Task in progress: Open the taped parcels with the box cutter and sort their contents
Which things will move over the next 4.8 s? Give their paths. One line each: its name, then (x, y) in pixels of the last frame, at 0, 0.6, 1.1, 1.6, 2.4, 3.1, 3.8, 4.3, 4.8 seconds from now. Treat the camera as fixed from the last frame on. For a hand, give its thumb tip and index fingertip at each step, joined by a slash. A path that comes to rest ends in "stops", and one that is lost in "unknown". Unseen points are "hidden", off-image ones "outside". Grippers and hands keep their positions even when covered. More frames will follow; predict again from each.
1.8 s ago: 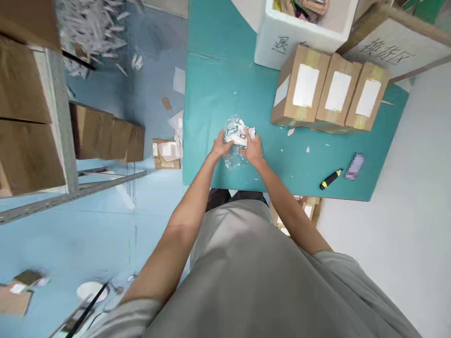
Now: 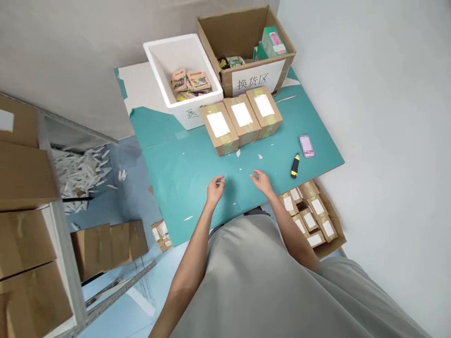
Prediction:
taped cardboard parcel: (264, 110) (265, 107) (284, 138) (247, 178) (235, 186) (235, 183) (236, 184) (239, 192) (236, 186)
left hand: (225, 178)/(224, 178) (259, 168)/(256, 167) (243, 176)/(240, 175) (226, 193)/(218, 180) (227, 208)/(221, 199) (218, 203)/(220, 202) (213, 197)/(213, 196) (217, 208)/(218, 206) (223, 209)/(222, 202)
right hand: (250, 175)/(250, 170) (257, 125)/(272, 116) (282, 152)/(298, 143) (265, 197)/(261, 176) (255, 196)/(257, 183) (261, 179)/(258, 181) (260, 174)/(258, 175) (264, 185)/(263, 189) unknown

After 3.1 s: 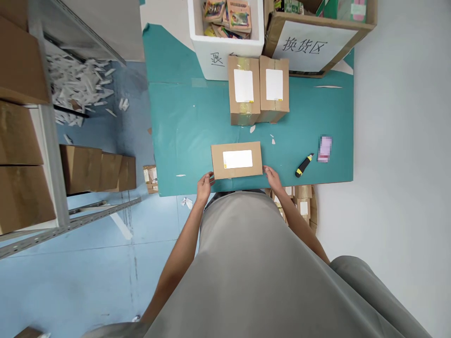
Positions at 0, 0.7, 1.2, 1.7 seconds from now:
taped cardboard parcel: (237, 160) (238, 163) (238, 171) (237, 164)
right hand: (264, 167)/(259, 166) (265, 161)/(262, 161) (265, 174)/(262, 176) unknown

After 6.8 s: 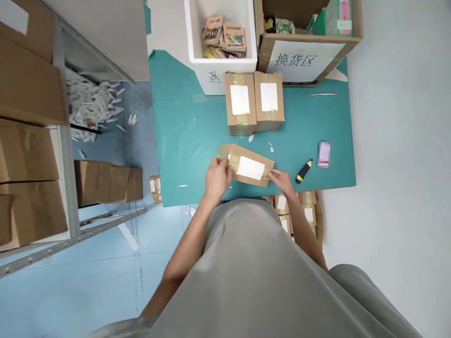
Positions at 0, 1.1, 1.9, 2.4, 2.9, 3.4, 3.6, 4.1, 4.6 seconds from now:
taped cardboard parcel: (247, 165) (245, 172) (245, 172) (245, 172) (238, 176) stops
taped cardboard parcel: (240, 103) (242, 104) (264, 98) stops
taped cardboard parcel: (269, 100) (273, 101) (293, 96) stops
black and yellow box cutter: (304, 171) (304, 171) (305, 169) (279, 164) (273, 164) (223, 182) (222, 183) stops
left hand: (232, 169)/(231, 158) (234, 125)/(230, 123) (241, 155)/(227, 144) (231, 177)/(217, 159) (224, 184)/(220, 164) (227, 181)/(223, 164) stops
right hand: (267, 171)/(265, 171) (274, 120)/(275, 120) (297, 164)/(307, 162) (278, 162)/(277, 163) (271, 164)/(273, 162) (228, 183)/(234, 177) (227, 183)/(234, 177) (226, 180)/(233, 174) (228, 176)/(231, 172)

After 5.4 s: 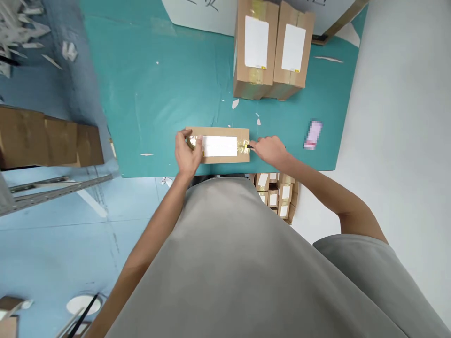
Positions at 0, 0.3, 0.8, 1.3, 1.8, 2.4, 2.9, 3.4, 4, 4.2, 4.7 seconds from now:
taped cardboard parcel: (219, 146) (219, 148) (221, 146) (218, 150) (199, 143) (215, 143) (213, 148) (212, 146) (212, 147) stops
black and yellow box cutter: (252, 146) (257, 150) (258, 148) (254, 161) (221, 150) (239, 151) (210, 164) (187, 164) (180, 167) (182, 177) (235, 160)
left hand: (202, 138)/(191, 131) (199, 133)/(193, 134) (200, 133)/(195, 133) (190, 133)/(187, 132) (157, 130)/(163, 131) (184, 140)/(188, 126) (188, 142)/(182, 135) (188, 141)/(180, 135) (185, 142)/(180, 137) (183, 140)/(181, 136) (182, 138)/(181, 133)
right hand: (254, 148)/(253, 146) (259, 151)/(258, 150) (261, 152)/(260, 151) (252, 163)/(256, 159) (216, 151)/(219, 145) (231, 154)/(238, 144) (207, 170)/(214, 153) (186, 172)/(190, 154) (185, 182)/(185, 161) (186, 189)/(186, 170) (233, 167)/(245, 152)

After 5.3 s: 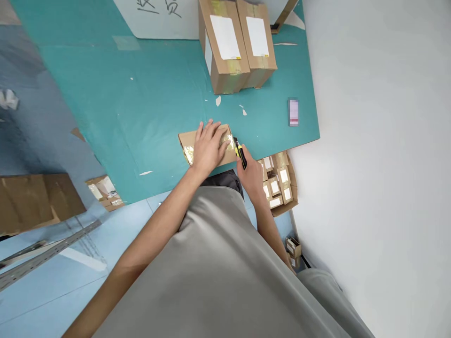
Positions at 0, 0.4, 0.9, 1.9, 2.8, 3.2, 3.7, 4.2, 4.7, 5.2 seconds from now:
taped cardboard parcel: (208, 146) (208, 147) (210, 149) (182, 158) (213, 153) (213, 152) (213, 152) (220, 153) (220, 150) (222, 154)
black and yellow box cutter: (240, 153) (237, 147) (238, 155) (237, 153) (226, 150) (201, 159) (196, 157) (240, 153) (239, 149) (252, 152)
left hand: (230, 141)/(231, 129) (231, 141)/(231, 130) (230, 142)/(232, 131) (175, 157)/(177, 139) (195, 165)/(190, 148) (196, 166)/(190, 148) (195, 164)/(188, 147) (201, 162)/(195, 146) (203, 141)/(195, 141) (202, 143)/(193, 149)
right hand: (240, 158)/(242, 145) (238, 156)/(240, 141) (241, 164)/(242, 151) (232, 146)/(230, 151) (226, 153)/(223, 145) (204, 161)/(200, 156) (202, 158)/(198, 155) (249, 154)/(243, 152) (250, 154)/(242, 149) (265, 154)/(252, 151)

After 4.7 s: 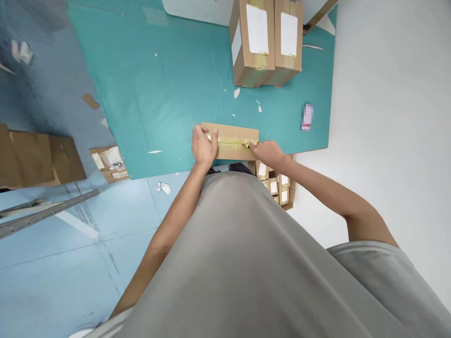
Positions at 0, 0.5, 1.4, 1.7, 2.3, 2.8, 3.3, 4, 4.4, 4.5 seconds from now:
taped cardboard parcel: (230, 143) (231, 147) (217, 144) (217, 142) (237, 142) (237, 142) (238, 144) (238, 140) stops
black and yellow box cutter: (249, 145) (261, 150) (260, 141) (256, 141) (261, 137) (223, 156) (220, 153) (225, 163) hidden hidden
left hand: (216, 131)/(208, 130) (215, 132)/(205, 137) (188, 132)/(184, 135) (184, 130)/(181, 135) (213, 130)/(213, 128) (217, 135)/(217, 130) (217, 135)/(218, 131) (218, 130)/(216, 127) (233, 116)/(228, 101) (238, 118)/(236, 105)
right hand: (259, 152)/(252, 145) (273, 154)/(261, 149) (253, 139)/(257, 148) (247, 140)/(252, 144) (252, 139)/(257, 136) (221, 162)/(225, 148) (221, 161)/(224, 148) (226, 171)/(233, 152) unknown

